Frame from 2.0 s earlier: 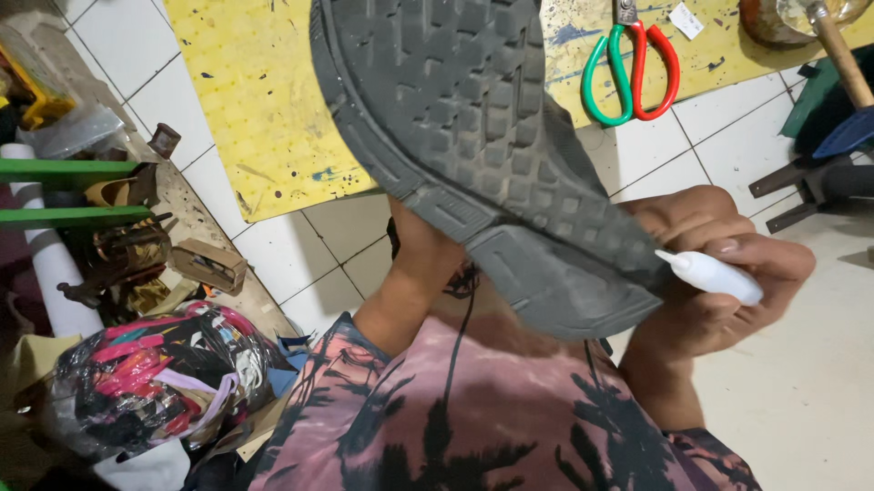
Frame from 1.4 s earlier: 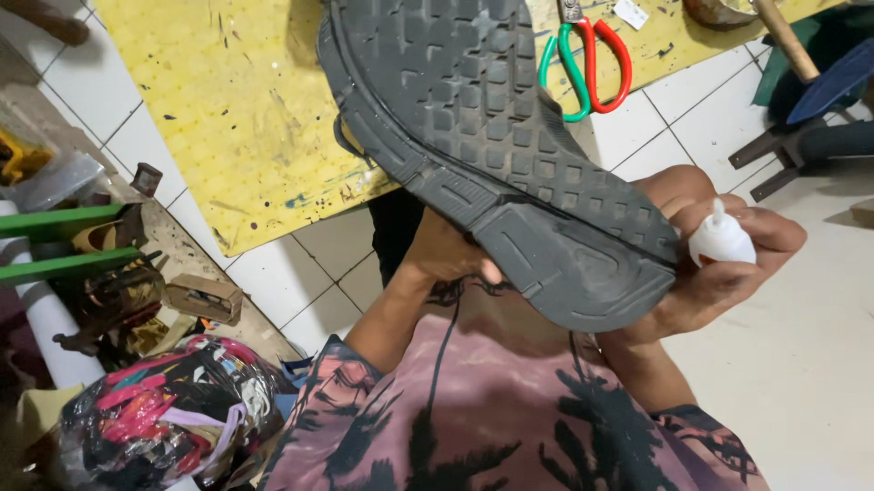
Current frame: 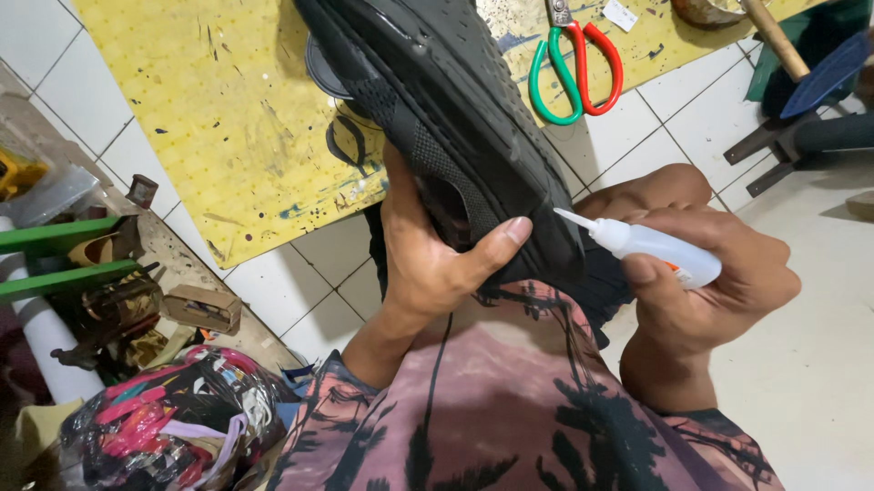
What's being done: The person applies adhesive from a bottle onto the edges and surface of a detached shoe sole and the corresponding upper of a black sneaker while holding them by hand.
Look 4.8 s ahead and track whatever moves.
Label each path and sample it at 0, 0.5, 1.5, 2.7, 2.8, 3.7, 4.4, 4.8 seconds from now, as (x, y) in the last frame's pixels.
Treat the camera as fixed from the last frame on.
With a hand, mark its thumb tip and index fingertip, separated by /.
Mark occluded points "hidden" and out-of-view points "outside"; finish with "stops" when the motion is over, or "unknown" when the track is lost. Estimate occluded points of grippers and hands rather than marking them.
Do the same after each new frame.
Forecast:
black sneaker: (444, 102) (459, 109) (501, 128) (502, 130) (500, 129) (470, 126) (465, 128) (460, 128)
small white glue bottle: (658, 251) (665, 251) (692, 249) (697, 252) (704, 255) (671, 281) stops
left hand: (516, 219)/(419, 117) (525, 220)/(430, 116) (547, 240)/(456, 117) (548, 237)/(459, 113) (542, 235)/(457, 115) (523, 232)/(445, 127) (522, 235)/(434, 123) (520, 235)/(429, 126)
right hand: (632, 257)/(642, 215) (637, 254)/(656, 216) (643, 249)/(677, 212) (660, 248)/(683, 216) (660, 249)/(688, 215) (634, 279)/(665, 243) (631, 276)/(662, 245) (624, 276)/(662, 243)

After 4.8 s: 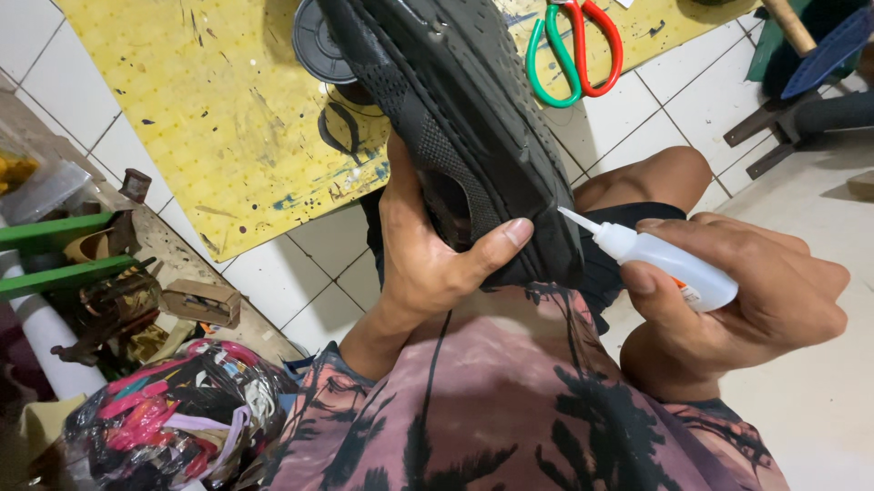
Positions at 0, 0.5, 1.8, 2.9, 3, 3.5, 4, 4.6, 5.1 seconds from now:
black sneaker: (455, 109) (456, 108) (398, 148) (408, 127) (406, 131) (413, 132) (421, 127) (430, 120) (454, 121)
small white glue bottle: (669, 266) (674, 268) (604, 316) (559, 297) (562, 292) (557, 305) (558, 306) (562, 300) (578, 292)
left hand: (519, 220)/(423, 109) (519, 220)/(425, 110) (510, 268)/(543, 227) (499, 239)/(494, 228) (507, 239)/(502, 237) (492, 247)/(494, 253) (491, 257)/(474, 221) (487, 241)/(461, 205) (509, 241)/(492, 175)
right hand: (627, 260)/(665, 226) (632, 264)/(665, 233) (616, 348)/(611, 299) (561, 342)/(548, 296) (568, 342)/(555, 293) (564, 357)/(560, 301) (562, 356)/(555, 304) (569, 347)/(559, 294) (587, 337)/(565, 283)

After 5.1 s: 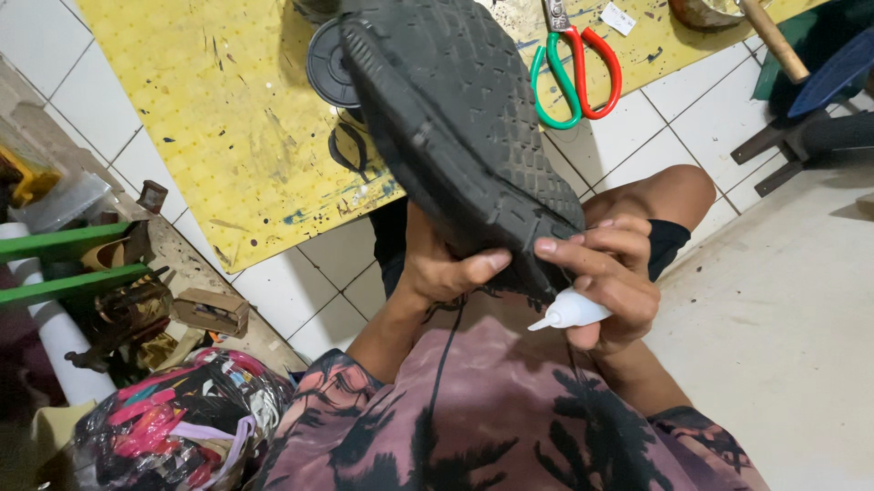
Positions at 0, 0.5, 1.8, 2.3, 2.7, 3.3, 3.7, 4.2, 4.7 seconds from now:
black sneaker: (457, 143) (516, 123) (509, 136) (510, 134) (510, 132) (513, 131) (516, 126) stops
small white glue bottle: (575, 310) (608, 294) (569, 227) (563, 225) (561, 229) (570, 226) (564, 229) (548, 240) (575, 239)
left hand: (510, 259)/(495, 194) (534, 217)/(490, 103) (514, 169)/(502, 63) (512, 158)/(509, 62) (508, 163)/(504, 65) (508, 167)/(506, 66) (508, 162)/(503, 65) (512, 167)/(504, 66) (515, 170)/(509, 70)
right hand: (583, 354)/(564, 300) (604, 341)/(593, 289) (565, 257)/(579, 221) (561, 247)/(570, 214) (562, 250)/(569, 216) (569, 244)/(575, 222) (566, 250)/(570, 225) (539, 256)/(546, 238) (576, 258)/(582, 237)

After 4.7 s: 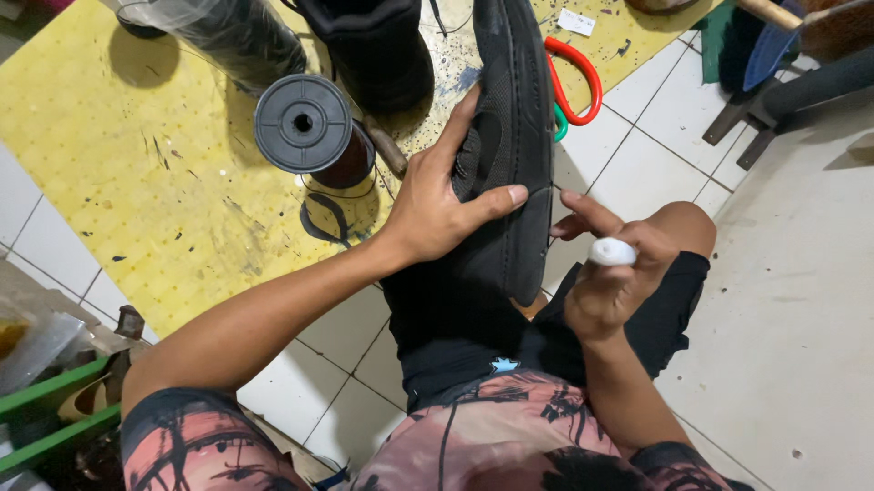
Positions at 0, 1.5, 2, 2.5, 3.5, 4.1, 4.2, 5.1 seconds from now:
small white glue bottle: (613, 252) (613, 261) (619, 269) (619, 298) (626, 309) (612, 307) (608, 307) (604, 307)
right hand: (625, 275)/(619, 247) (591, 261)/(613, 238) (595, 266)/(615, 244) (595, 294)/(614, 272) (601, 299)/(619, 284) (592, 290)/(607, 281) (589, 290)/(601, 283) (575, 294)/(594, 283)

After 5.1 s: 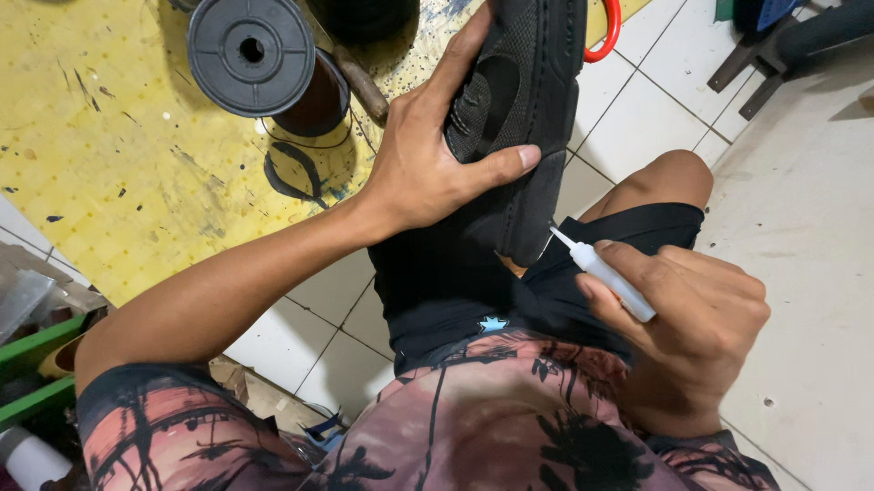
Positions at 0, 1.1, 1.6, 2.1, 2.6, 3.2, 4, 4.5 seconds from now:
black sneaker: (522, 93) (503, 81) (499, 81) (495, 79) (484, 97) (498, 97) stops
small white glue bottle: (612, 280) (586, 285) (567, 291) (545, 300) (512, 328) (539, 338) (533, 314) (536, 305)
left hand: (531, 154)/(485, 7) (507, 138)/(443, 6) (501, 139)/(443, 6) (488, 140)/(438, 10) (435, 139)/(437, 51) (437, 140)/(454, 57) (446, 138)/(456, 43) (451, 134)/(451, 27)
right hand: (580, 265)/(600, 253) (588, 308)/(583, 268) (567, 316)/(562, 281) (542, 325)/(548, 284) (509, 360)/(505, 310) (539, 365)/(522, 326) (530, 347)/(537, 291) (536, 338)/(540, 285)

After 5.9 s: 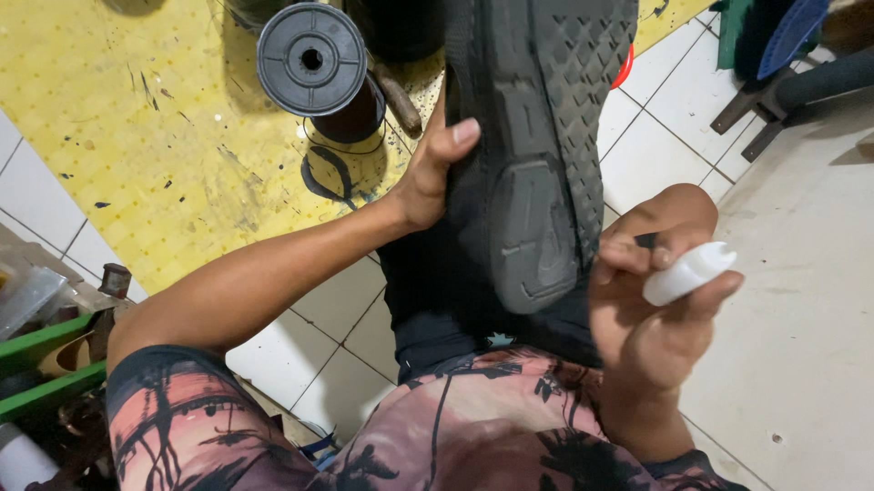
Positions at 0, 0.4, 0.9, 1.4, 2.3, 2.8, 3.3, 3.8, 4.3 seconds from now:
black sneaker: (544, 120) (555, 134) (574, 145) (590, 144) (594, 138) (577, 150) (573, 165) (569, 146) (568, 140)
small white glue bottle: (687, 273) (665, 329) (653, 338) (695, 323) (633, 304) (634, 292) (666, 268) (778, 218) (803, 173)
left hand: (475, 130)/(483, 55) (475, 97)/(526, 111) (508, 102)/(552, 111) (510, 120)/(554, 109) (517, 211)/(530, 62) (514, 197)/(529, 81) (515, 185)/(543, 85) (505, 177)/(519, 80) (510, 175)/(526, 67)
right hand: (726, 282)/(656, 263) (689, 354)/(654, 308) (671, 345)/(654, 321) (729, 350)/(679, 302) (656, 314)/(624, 288) (672, 305)/(620, 275) (699, 276)/(644, 251) (805, 227)/(731, 218) (832, 186)/(764, 170)

